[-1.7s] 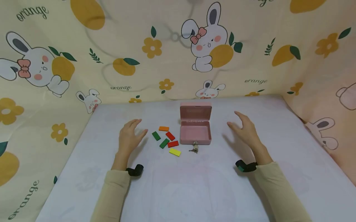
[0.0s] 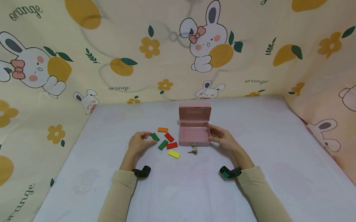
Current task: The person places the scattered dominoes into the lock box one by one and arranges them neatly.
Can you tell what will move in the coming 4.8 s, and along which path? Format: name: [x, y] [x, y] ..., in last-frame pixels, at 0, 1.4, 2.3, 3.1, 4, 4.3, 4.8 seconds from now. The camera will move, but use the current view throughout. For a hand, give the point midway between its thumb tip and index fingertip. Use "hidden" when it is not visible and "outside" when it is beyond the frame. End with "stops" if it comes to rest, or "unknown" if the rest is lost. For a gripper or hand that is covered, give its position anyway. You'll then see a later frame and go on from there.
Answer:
green domino: [155, 137] [160, 135] [172, 132] [181, 133] [192, 133] [196, 134] [201, 134]
left hand: [159, 138] [165, 136] [176, 133] [185, 133] [196, 134] [200, 135] [205, 136]

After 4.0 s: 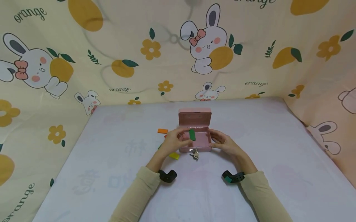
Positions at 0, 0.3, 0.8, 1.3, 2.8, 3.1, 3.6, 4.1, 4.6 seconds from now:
green domino: [192, 134] [196, 136] [201, 136] [204, 137] [207, 139] stops
left hand: [196, 136] [200, 136] [205, 137] [209, 138] [211, 139] [212, 138] [211, 138] [209, 136] [206, 136]

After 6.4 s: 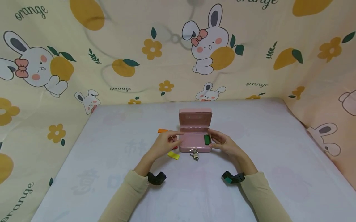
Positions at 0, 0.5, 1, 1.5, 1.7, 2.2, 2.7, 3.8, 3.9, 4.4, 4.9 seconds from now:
left hand: [188, 138] [181, 140] [173, 143] [169, 147] [168, 147] [167, 146] [167, 146] [168, 147] [168, 147] [169, 146] [171, 144]

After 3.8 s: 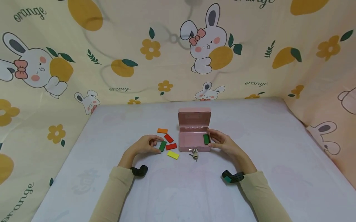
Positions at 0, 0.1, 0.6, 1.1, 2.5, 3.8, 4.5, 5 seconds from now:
green domino: [162, 146] [163, 146] [163, 144] [166, 142] [175, 136] [186, 135] [192, 134] [196, 136]
left hand: [167, 147] [168, 147] [168, 145] [170, 144] [179, 137] [190, 135] [197, 136] [202, 138]

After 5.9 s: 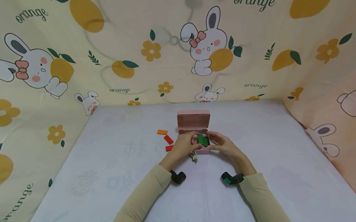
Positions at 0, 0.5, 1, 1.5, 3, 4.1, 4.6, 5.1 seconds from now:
left hand: [205, 140] [206, 140] [205, 140] [205, 141] [205, 138] [196, 141] [190, 143] [186, 147]

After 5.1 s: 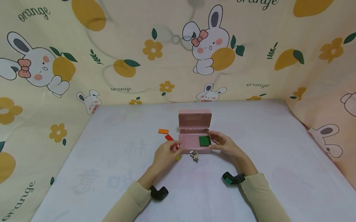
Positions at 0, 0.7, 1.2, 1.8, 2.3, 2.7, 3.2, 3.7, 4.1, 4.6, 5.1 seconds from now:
yellow domino: [178, 157] [178, 157] [172, 155] [174, 156] [172, 157] [171, 157] [171, 157] [171, 156] [171, 153] [171, 149] [174, 146]
left hand: [187, 147] [178, 153] [178, 156] [180, 157] [179, 157] [177, 157] [176, 157] [176, 155] [176, 153] [176, 149] [179, 146]

